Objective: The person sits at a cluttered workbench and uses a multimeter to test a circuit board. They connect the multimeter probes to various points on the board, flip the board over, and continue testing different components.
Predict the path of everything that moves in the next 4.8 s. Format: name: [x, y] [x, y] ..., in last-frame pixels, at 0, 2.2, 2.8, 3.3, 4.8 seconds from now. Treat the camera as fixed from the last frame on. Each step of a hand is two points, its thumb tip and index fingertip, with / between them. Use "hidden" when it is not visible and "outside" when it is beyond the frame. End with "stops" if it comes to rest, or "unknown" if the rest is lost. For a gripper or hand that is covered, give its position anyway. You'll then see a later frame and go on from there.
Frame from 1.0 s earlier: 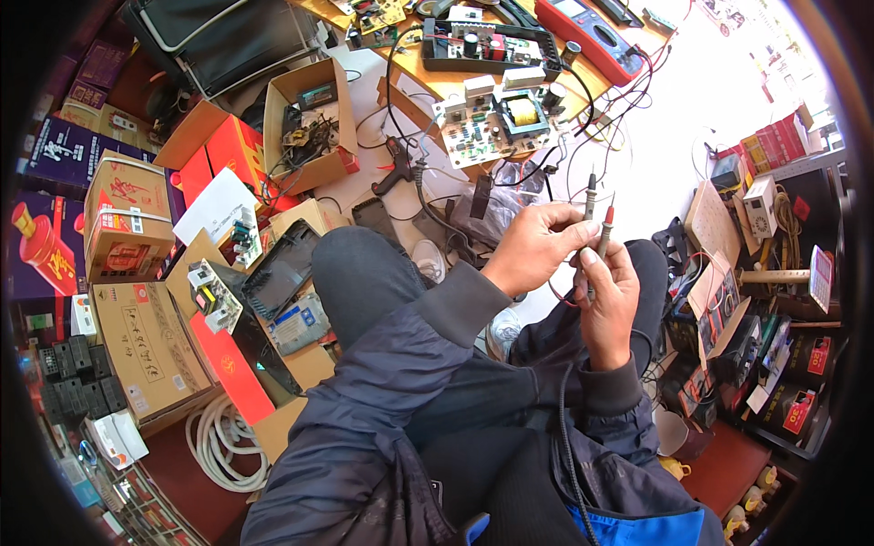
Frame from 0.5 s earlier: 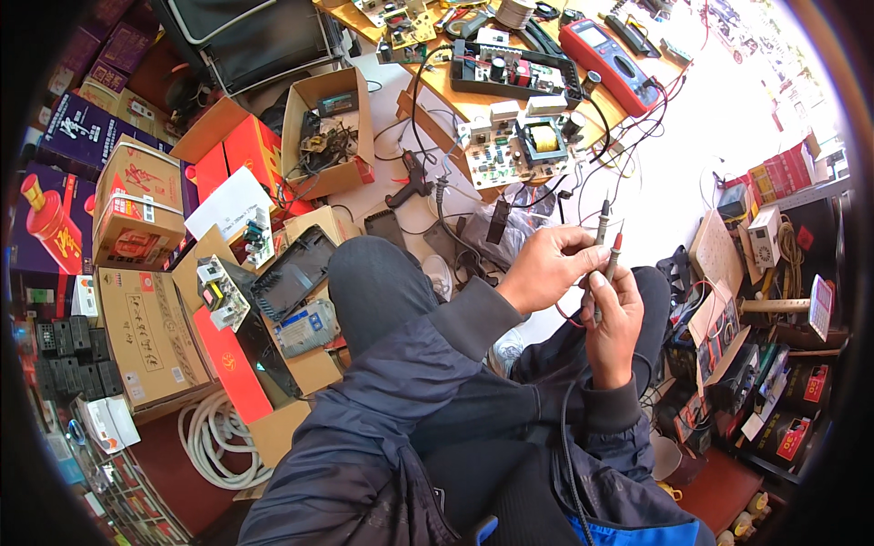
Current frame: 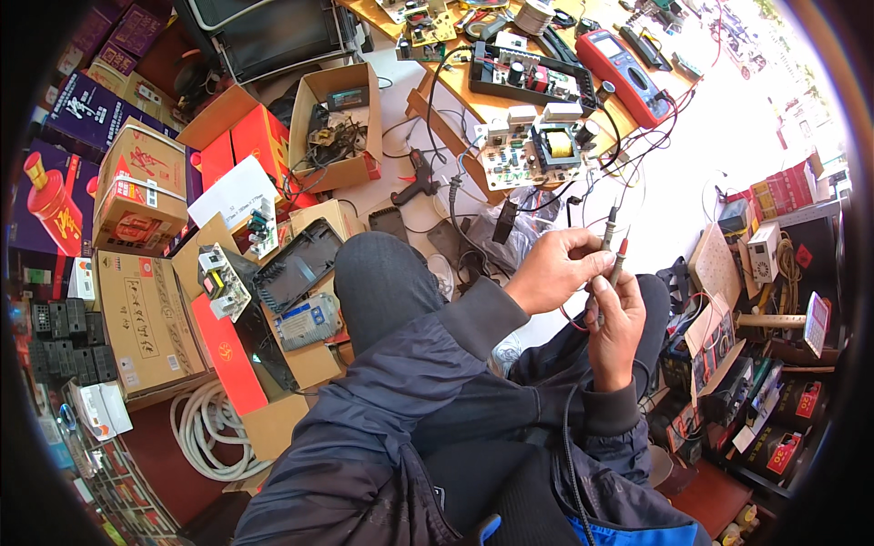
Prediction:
grey multimeter probe with black lead: [605, 243] [576, 259] [587, 270] [596, 271] [564, 263]
grey multimeter probe with red lead: [616, 273] [632, 285] [643, 296] [646, 303] [640, 292]
left hand: [606, 260]/[610, 257] [586, 245]/[596, 221] [583, 263]/[604, 248] [611, 280]/[611, 249] [594, 261]/[592, 250]
right hand: [600, 278]/[601, 269] [639, 290]/[632, 258] [620, 283]/[642, 278] [646, 285]/[637, 258] [622, 276]/[632, 249]

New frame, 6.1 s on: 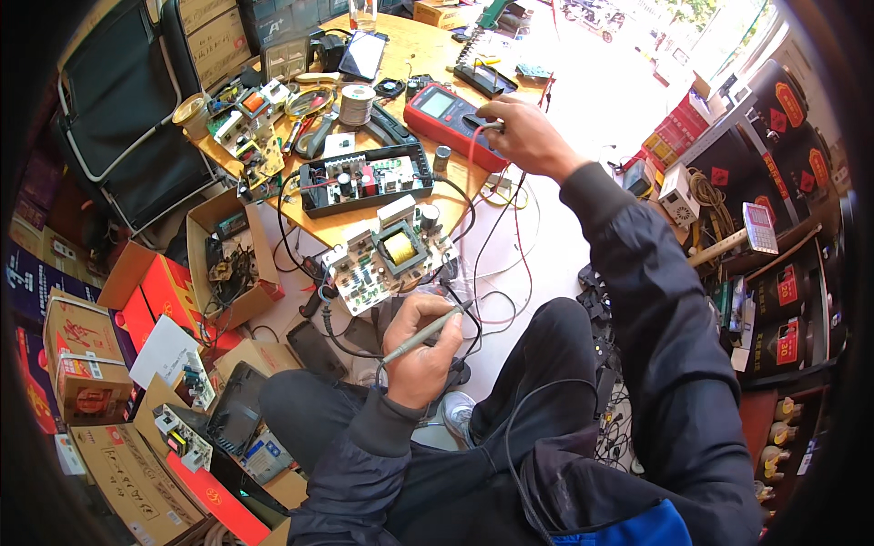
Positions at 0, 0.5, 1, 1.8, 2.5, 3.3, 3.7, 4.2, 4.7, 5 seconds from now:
grey multimeter probe with black lead: [423, 334] [423, 336] [422, 337] [417, 335] [390, 331] [364, 261] [373, 275] stops
grey multimeter probe with red lead: [497, 124] [475, 119] [490, 124] [529, 332] [532, 318] [511, 301] [486, 311] stops
left hand: [457, 320]/[450, 314] [455, 323]/[448, 315] [453, 324]/[446, 316] [454, 317]/[445, 308] [420, 305]/[409, 300] [401, 271]/[405, 258] [402, 276]/[409, 265] stops
right hand: [492, 128]/[485, 112] [479, 120]/[470, 117] [488, 113]/[476, 105] [511, 324]/[504, 310] [507, 310]/[510, 296] [478, 291]/[482, 278] [464, 304]/[465, 290] [466, 308]/[457, 295] [462, 302]/[467, 291] [463, 304]/[466, 292]

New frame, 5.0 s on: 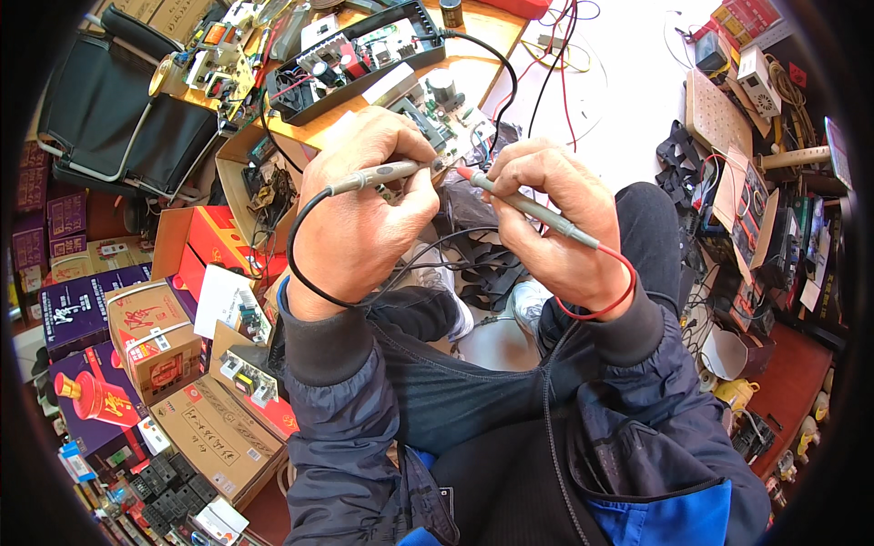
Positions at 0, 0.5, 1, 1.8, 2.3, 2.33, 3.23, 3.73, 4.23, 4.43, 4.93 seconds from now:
grey multimeter probe with black lead: [378, 175] [381, 174] [383, 173] [340, 192] [308, 184] [307, 183] [366, 193] [372, 191] stops
grey multimeter probe with red lead: [531, 209] [530, 207] [529, 206] [551, 202] [583, 190] [583, 188] [542, 209] [537, 208] stops
left hand: [416, 174]/[417, 163] [415, 175]/[419, 164] [415, 174]/[420, 163] [401, 176]/[406, 160] [371, 158]/[369, 139] [371, 156]/[368, 137] [410, 177]/[416, 165] [414, 176]/[419, 167] stops
right hand: [507, 204]/[506, 189] [504, 199]/[503, 188] [502, 198]/[503, 188] [519, 200]/[524, 178] [542, 193]/[555, 163] [546, 191]/[556, 161] [506, 205]/[514, 187] [501, 203]/[509, 186] stops

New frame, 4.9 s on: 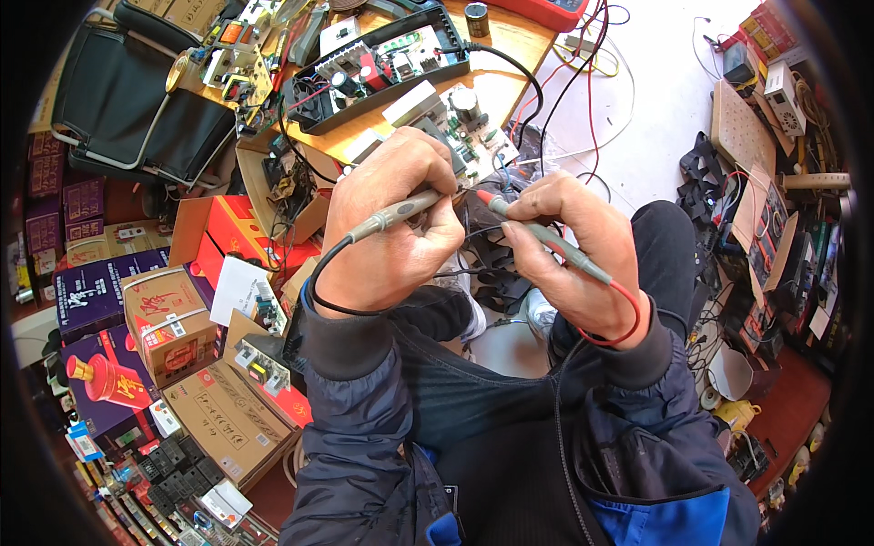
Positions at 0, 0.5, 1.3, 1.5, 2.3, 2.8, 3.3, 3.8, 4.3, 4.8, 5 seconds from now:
grey multimeter probe with black lead: [396, 213] [396, 211] [395, 210] [395, 210] [395, 210] [364, 238] [424, 277] [436, 266] stops
grey multimeter probe with red lead: [549, 239] [557, 236] [551, 236] [551, 234] [564, 234] [615, 238] [598, 244] [571, 229] stops
right hand: [514, 233]/[522, 214] [521, 230]/[529, 210] [516, 231]/[522, 210] [516, 229]/[524, 210] [526, 227]/[531, 210] [582, 222]/[590, 201] [562, 224]/[557, 198] [533, 211]/[525, 188] stops

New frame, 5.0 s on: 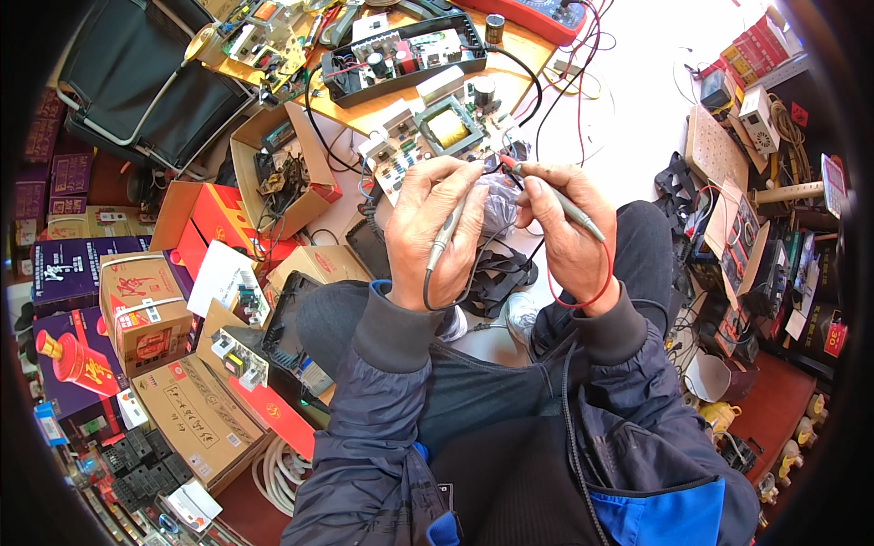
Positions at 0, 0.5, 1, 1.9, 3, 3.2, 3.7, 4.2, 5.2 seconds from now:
grey multimeter probe with black lead: [448, 228] [441, 235] [460, 220] [424, 201] [349, 157] [372, 143] [369, 153] [371, 125] [336, 165]
grey multimeter probe with red lead: [561, 202] [578, 201] [594, 195] [608, 177] [564, 97] [526, 92] [543, 104] [538, 80] [546, 99]
circuit board with yellow transformer and green underside: [434, 136] [434, 136] [434, 136] [434, 136] [434, 136] [451, 138] [446, 142] [439, 108] [439, 129]
left hand: [479, 192]/[478, 167] [475, 193]/[476, 167] [492, 190]/[488, 165] [458, 171]/[441, 149] [389, 150]/[350, 116] [403, 135]/[364, 99] [390, 138]/[363, 105] [389, 104]/[360, 74] [363, 145]/[335, 129]
right hand: [531, 187]/[524, 169] [546, 183]/[540, 164] [563, 173]/[564, 159] [580, 158]/[574, 136] [524, 113]/[538, 66] [493, 103]/[495, 62] [498, 116]/[509, 71] [494, 89]/[507, 47] [503, 103]/[515, 67]

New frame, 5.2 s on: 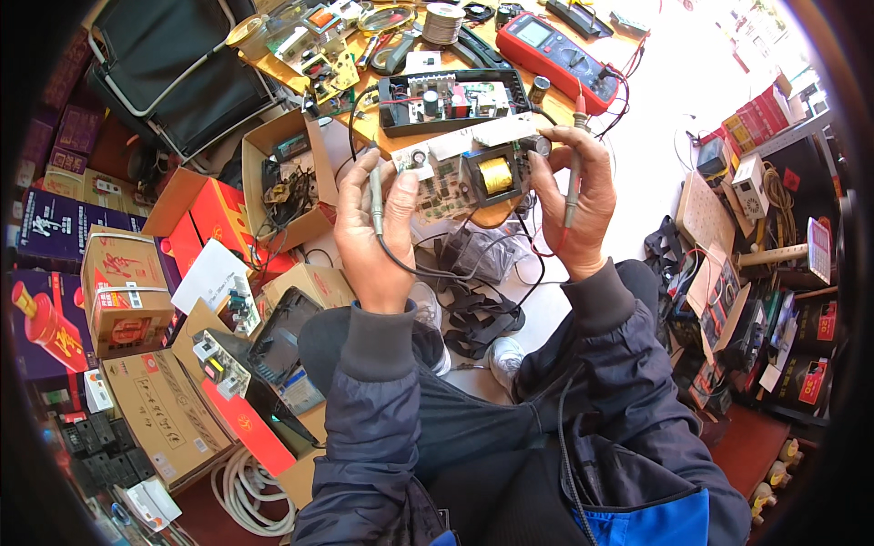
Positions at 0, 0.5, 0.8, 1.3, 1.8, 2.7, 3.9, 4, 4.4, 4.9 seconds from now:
grey multimeter probe with black lead: [376, 191] [368, 196] [345, 203] [339, 192] [351, 190] [375, 207] [375, 227] [377, 227] [383, 232] [389, 226]
grey multimeter probe with red lead: [576, 164] [572, 166] [563, 165] [561, 154] [557, 161] [602, 191] [590, 238] [588, 240] [585, 246] [596, 243]
circuit board with yellow transformer and green underside: [467, 173] [457, 180] [442, 177] [441, 169] [447, 173] [471, 182] [478, 215] [478, 219] [482, 230] [490, 225]
left hand: [409, 177]/[379, 155] [413, 184]/[371, 156] [395, 184]/[344, 153] [383, 171]/[342, 143] [389, 174]/[355, 148] [431, 214]/[375, 159] [431, 267]/[365, 189] [432, 269]/[370, 190] [428, 277]/[379, 192] [406, 285]/[372, 180]
right hand: [536, 161]/[556, 131] [527, 163]/[550, 131] [518, 157]/[541, 122] [514, 150]/[538, 112] [514, 161]/[536, 125] [564, 188]/[577, 156] [533, 258]/[580, 195] [532, 260]/[576, 196] [538, 269]/[571, 209] [541, 257]/[581, 203]

